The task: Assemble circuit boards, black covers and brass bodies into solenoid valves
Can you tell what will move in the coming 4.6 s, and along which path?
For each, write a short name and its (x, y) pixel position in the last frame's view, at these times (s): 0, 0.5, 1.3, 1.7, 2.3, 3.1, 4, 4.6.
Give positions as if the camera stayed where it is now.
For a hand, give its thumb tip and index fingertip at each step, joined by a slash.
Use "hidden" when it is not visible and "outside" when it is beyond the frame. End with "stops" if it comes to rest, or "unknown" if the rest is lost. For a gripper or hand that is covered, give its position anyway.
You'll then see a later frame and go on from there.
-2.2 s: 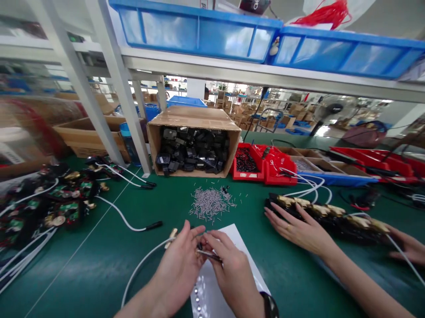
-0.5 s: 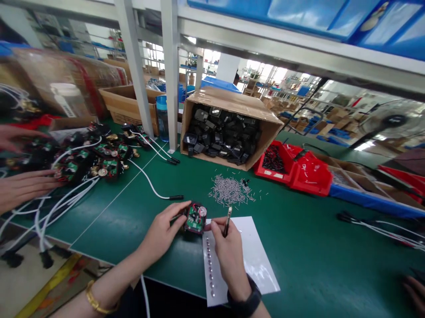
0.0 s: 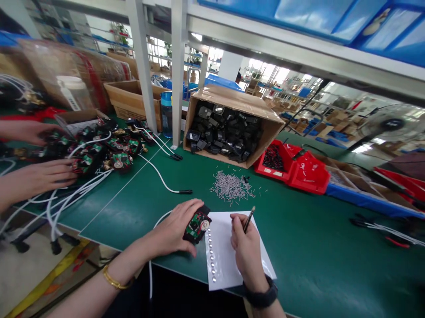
solenoid valve with circuit board, brass body and white cable: (197, 224) (208, 229) (207, 236) (201, 228) (201, 256) (201, 255) (195, 235) (202, 226)
metal tweezers: (229, 223) (230, 233) (209, 240) (237, 234) stops
left hand: (197, 255)/(204, 205) (213, 246)/(215, 218) (210, 249)/(216, 223) (203, 242)/(202, 214) (202, 268)/(213, 230) (203, 264)/(214, 234) (198, 260)/(198, 221) (205, 243)/(198, 212)

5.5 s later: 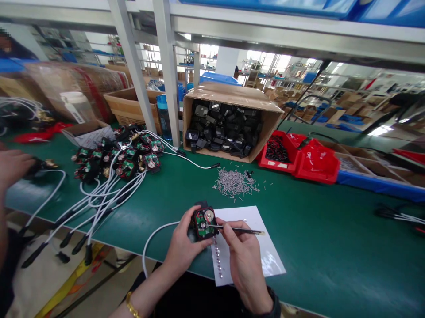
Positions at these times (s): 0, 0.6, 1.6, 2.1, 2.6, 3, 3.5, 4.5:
solenoid valve with circuit board, brass body and white cable: (205, 223) (204, 222) (203, 214) (205, 214) (206, 214) (214, 221) (226, 231) (210, 229)
metal tweezers: (237, 230) (236, 229) (279, 157) (248, 143) (343, 234) (308, 214) (283, 217) (233, 224)
black plastic cover: hidden hidden hidden (243, 143) (309, 229) (299, 227) (240, 230) (221, 228)
small silver disc: (203, 225) (202, 225) (204, 214) (205, 215) (206, 215) (218, 218) hidden hidden
left hand: (210, 240)/(199, 208) (210, 238)/(199, 208) (201, 224)/(201, 212) unknown
right hand: (226, 225)/(228, 227) (225, 225)/(227, 227) (266, 160)/(262, 160) (244, 146)/(245, 148) (320, 231)/(325, 231) (299, 217)/(283, 210) (240, 230)/(235, 217) (222, 236)/(224, 216)

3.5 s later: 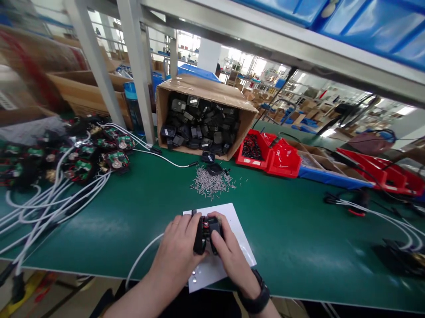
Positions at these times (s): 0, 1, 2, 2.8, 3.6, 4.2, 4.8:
solenoid valve with circuit board, brass body and white cable: (201, 233) (183, 234) (189, 224) (182, 229) stops
metal tweezers: (255, 213) (207, 226) hidden hidden (222, 254) (219, 259) (217, 256)
black plastic cover: (214, 232) (196, 232) (194, 229) (204, 236) (215, 227) stops
left hand: (199, 244)/(202, 216) (195, 251)/(196, 218) (190, 232)/(191, 209) (190, 247)/(185, 216) stops
right hand: (214, 232)/(210, 218) (195, 241)/(200, 217) unknown

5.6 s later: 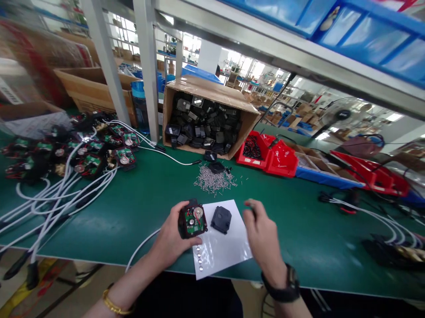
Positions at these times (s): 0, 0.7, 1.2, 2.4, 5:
solenoid valve with circuit board, brass body and white cable: (193, 221) (200, 223) (187, 224) (211, 213) hidden
black plastic cover: (221, 219) (214, 218) (198, 222) (208, 222) hidden
left hand: (196, 239)/(187, 204) (204, 238)/(200, 204) (193, 237)/(196, 209) unknown
right hand: (245, 211)/(244, 206) (215, 215)/(211, 206) (192, 231)/(198, 207) (216, 226)/(205, 214) unknown

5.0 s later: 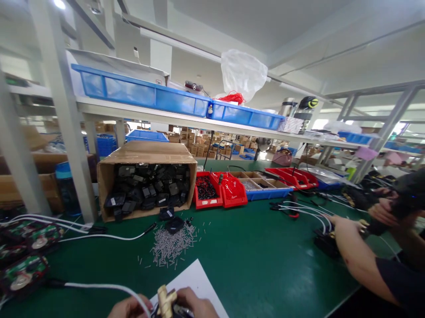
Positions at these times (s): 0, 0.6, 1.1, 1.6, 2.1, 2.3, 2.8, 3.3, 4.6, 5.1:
solenoid valve with circuit board, brass body and white cable: hidden outside outside outside outside outside outside outside (241, 242) (241, 242)
metal tweezers: hidden hidden (198, 229) (202, 302) (202, 306) (195, 317) outside (187, 315) hidden hidden
black plastic cover: hidden outside outside outside outside outside outside outside (239, 250) (239, 250)
solenoid valve with circuit board, brass body and white cable: hidden hidden (27, 274) (27, 274) (27, 274) (27, 274) (27, 274) (27, 274) (14, 276) outside

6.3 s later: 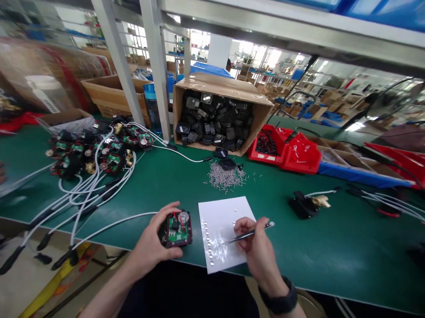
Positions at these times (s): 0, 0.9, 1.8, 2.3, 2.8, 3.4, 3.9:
metal tweezers: (248, 234) (229, 218) (233, 220) (217, 221) stops
solenoid valve with circuit board, brass body and white cable: (177, 229) (193, 240) (182, 219) stops
small silver disc: hidden (205, 216) (206, 216) (183, 226) stops
left hand: (183, 248)/(180, 214) (189, 257)/(207, 220) (188, 239)/(176, 207) stops
right hand: (263, 216)/(235, 230) (218, 212)/(217, 218) (224, 217)/(226, 217) (207, 220)/(208, 220) (204, 221)/(206, 221) stops

